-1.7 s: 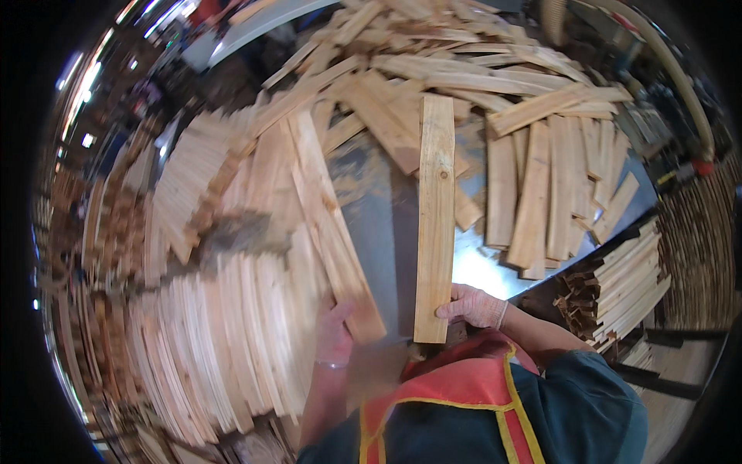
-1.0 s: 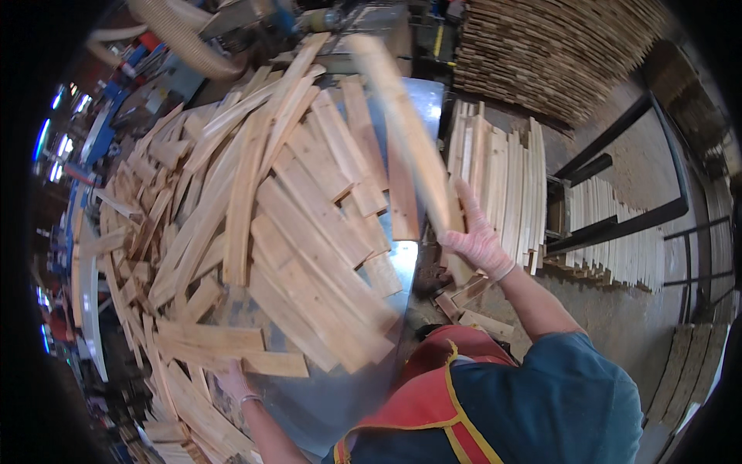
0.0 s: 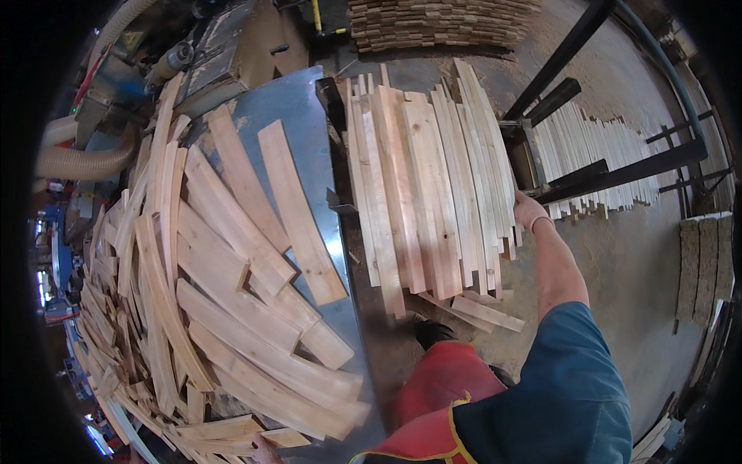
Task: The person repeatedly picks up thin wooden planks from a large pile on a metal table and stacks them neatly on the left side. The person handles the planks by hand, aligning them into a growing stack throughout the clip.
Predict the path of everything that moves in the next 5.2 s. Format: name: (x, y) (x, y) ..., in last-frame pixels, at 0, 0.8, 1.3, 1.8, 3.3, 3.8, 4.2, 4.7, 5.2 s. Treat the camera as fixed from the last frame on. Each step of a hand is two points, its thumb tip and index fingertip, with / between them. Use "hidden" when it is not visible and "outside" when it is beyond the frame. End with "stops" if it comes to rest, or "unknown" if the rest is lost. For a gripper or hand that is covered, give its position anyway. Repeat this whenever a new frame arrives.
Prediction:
tan wooden plank: (241, 443) (248, 439) (258, 453) stops
small bunch of pale planks: hidden hidden hidden (381, 190) (408, 164) (364, 143) (337, 185) (248, 368) (187, 433)
left hand: (252, 433)/(253, 442) (259, 432)/(246, 443) (404, 309)/(359, 274) (397, 267)/(360, 253) (419, 257)/(402, 227) (402, 228)/(366, 199) (342, 323)/(302, 289) (343, 432)/(297, 431) outside
right hand: (509, 210)/(511, 205) (401, 235)/(427, 185) (429, 213)/(446, 176) (408, 220)/(428, 175) (425, 194)/(465, 159) (392, 180)/(413, 151) (392, 192)/(398, 167) (319, 437)/(318, 423) (194, 440)/(197, 425)

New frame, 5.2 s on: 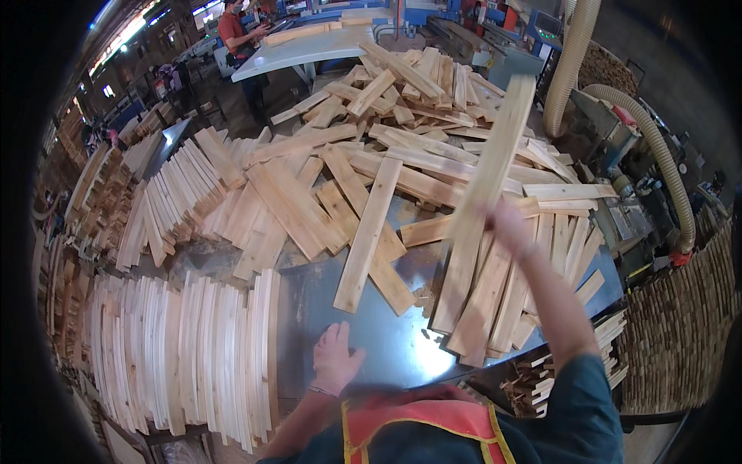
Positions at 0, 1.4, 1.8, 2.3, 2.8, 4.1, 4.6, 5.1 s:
light wooden plank: (369, 233) (353, 324) (281, 331) (268, 309) (268, 309) hidden hidden hidden
pale wooden plank: hidden (458, 217) (458, 217) (377, 241) (355, 259) (416, 190) stops
pinkish wooden plank: hidden (289, 212) (289, 212) (289, 212) (297, 265) (316, 255) (312, 328) (298, 342)
tan wooden plank: hidden hidden hidden hidden hidden (345, 273) (356, 269) (329, 320)
left hand: (366, 351)/(348, 321) (290, 408)/(272, 391) (296, 377)/(276, 355) (323, 262)/(300, 256) (323, 339)/(319, 342) (343, 324)/(339, 317) (313, 394)/(296, 378) (336, 378)/(320, 369)
right hand: (486, 205)/(485, 210) (343, 285)/(347, 275) (309, 301)/(311, 288) (407, 259)/(394, 224) (360, 226)/(360, 230) (337, 234)/(341, 215) (370, 295)/(354, 282) (356, 327)/(357, 293)

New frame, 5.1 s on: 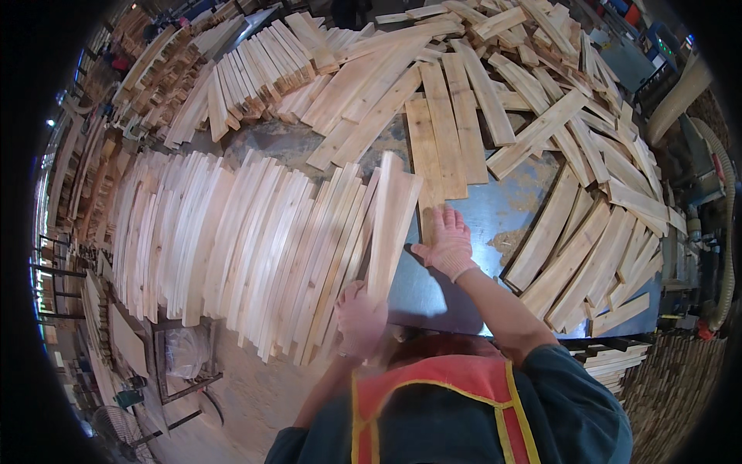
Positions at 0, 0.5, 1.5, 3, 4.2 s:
tan wooden plank: (392, 238) (377, 248) (358, 254) hidden hidden
yellowish wooden plank: (427, 180) (447, 199) (380, 239) hidden hidden
broad pale wooden plank: hidden hidden (515, 140) (387, 257) (385, 266)
light wooden plank: hidden hidden hidden (498, 167) (432, 236)
long pale wooden plank: hidden hidden hidden (573, 201) (516, 149)
left hand: (383, 305)/(368, 290) (382, 319)/(380, 294) (392, 285)/(383, 254) (385, 313)/(369, 278) (425, 314)/(422, 299)
right hand: (419, 253)/(429, 217) (475, 255)/(457, 233) (475, 194)/(470, 160) (394, 291)/(398, 275) (511, 134)/(506, 127)

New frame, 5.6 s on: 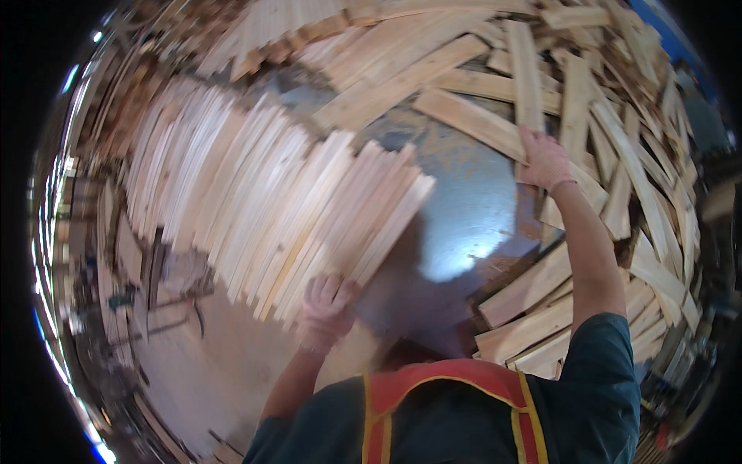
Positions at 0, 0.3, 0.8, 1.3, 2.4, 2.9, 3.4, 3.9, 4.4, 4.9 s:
long pale wooden plank: (391, 235) (393, 246) (394, 268) hidden hidden hidden hidden hidden hidden hidden
thin pale wooden plank: (529, 104) (495, 191) (415, 262) (414, 263) hidden hidden hidden hidden hidden hidden
yellowish wooden plank: hidden hidden (315, 238) (274, 264) (181, 168) (159, 174) (160, 186) hidden hidden hidden
bundle of aligned wooden planks: hidden hidden (345, 261) (345, 261) (345, 261) (345, 261) (354, 258) (383, 257) (412, 234) (383, 273)
left hand: (349, 299)/(352, 284) (358, 305)/(356, 283) (287, 308)/(296, 306) (222, 302)/(255, 296) (176, 202)/(173, 188) (148, 219)/(137, 212) (256, 307)/(268, 310) (341, 271)/(330, 250) (398, 248)/(366, 203) (340, 261)/(339, 211)
right hand: (527, 165)/(526, 125) (493, 217)/(499, 191) (418, 264)/(432, 241) (477, 289)/(483, 283) (413, 292)/(446, 279) (407, 292)/(440, 285) (377, 293)/(410, 269) (423, 259)/(448, 237) (464, 242)/(476, 223) (438, 300)/(457, 268)

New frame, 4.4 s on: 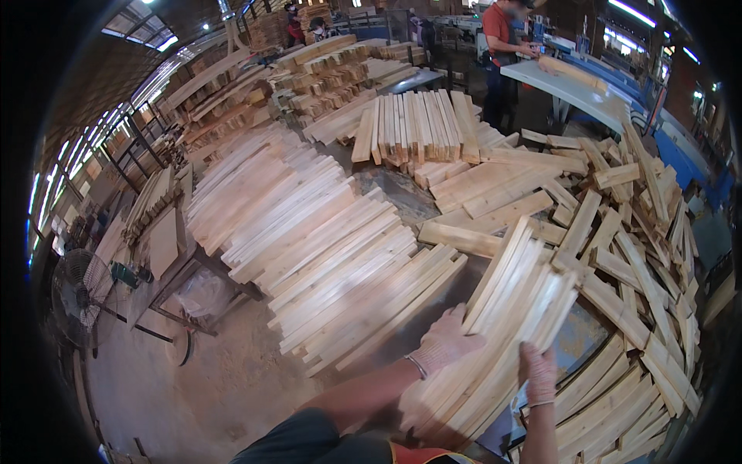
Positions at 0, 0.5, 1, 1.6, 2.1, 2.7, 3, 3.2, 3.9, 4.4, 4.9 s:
bundle of aligned wooden planks: (496, 331) (472, 355) (413, 343) (430, 349) (436, 348) (431, 167) (409, 108) (414, 115) (413, 109) stops
pair of pinkish wooden planks: hidden hidden hidden (501, 253) (501, 253) (501, 253) (501, 253) (501, 253) (515, 263) (519, 244) (453, 268)
tan wooden plank: hidden hidden hidden hidden hidden hidden hidden hidden hidden (601, 289) (510, 318)
left hand: (483, 340)/(457, 303) (427, 343)/(437, 303) (342, 340)/(345, 313) (323, 379)/(330, 380) (376, 385)/(375, 342) (362, 178)/(375, 155) (375, 93)/(381, 96) (386, 110)/(380, 108) (441, 249)/(458, 215) (472, 240)/(492, 216) (432, 293)/(440, 294)
right hand: (527, 343)/(533, 333) (501, 387)/(520, 362) (461, 381)/(471, 367) (477, 370)/(490, 358) (493, 362)/(496, 355) (498, 206)/(500, 202) (463, 114)/(464, 118) (439, 121)/(448, 120) (540, 273)/(544, 252) (602, 313)/(619, 284) (505, 310)/(508, 310)

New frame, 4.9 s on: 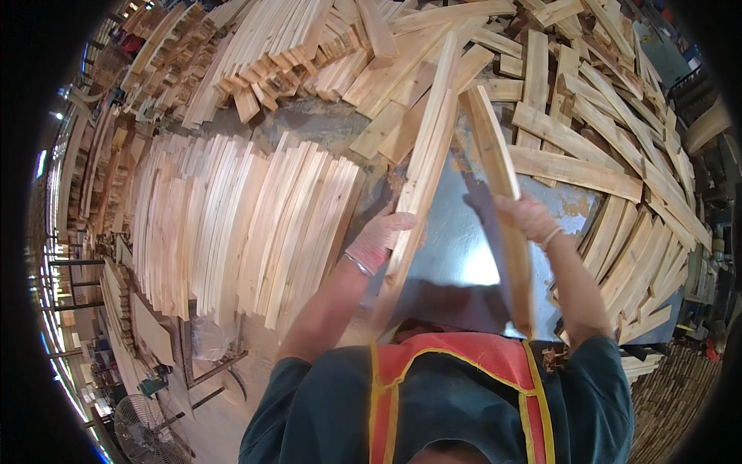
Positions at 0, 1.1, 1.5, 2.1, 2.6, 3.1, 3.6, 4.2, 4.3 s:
pair of pinkish wooden planks: (420, 180) (352, 223) (353, 242) (353, 242) hidden hidden hidden hidden hidden
light wooden plank: (574, 139) (554, 143) (494, 216) (382, 235) (357, 252) (357, 252) hidden hidden hidden
tan wooden plank: (574, 172) (574, 172) (555, 201) (521, 248) (466, 278) (428, 261) (368, 253) stops
long pale wooden plank: hidden hidden hidden (581, 188) (581, 188) (506, 204) (498, 215) (440, 236) (421, 239)
long wooden plank with dark grain: hidden hidden hidden (525, 171) (525, 171) (525, 171) (525, 171) (525, 171) (493, 160)
left hand: (413, 224)/(420, 214) (342, 288)/(328, 263) (404, 288)/(388, 248) (358, 291)/(349, 263) (451, 307)/(452, 268) (419, 337)/(412, 307) (413, 285)/(400, 249) (377, 312)/(375, 295) (367, 319)/(363, 302)
right hand: (497, 199)/(498, 193) (516, 152)/(525, 127) (518, 219)/(506, 192) (491, 264)/(486, 228) (513, 220)/(523, 203) (534, 199)/(532, 195) (489, 214)/(489, 214) (493, 172)/(490, 172) (486, 166)/(484, 167)

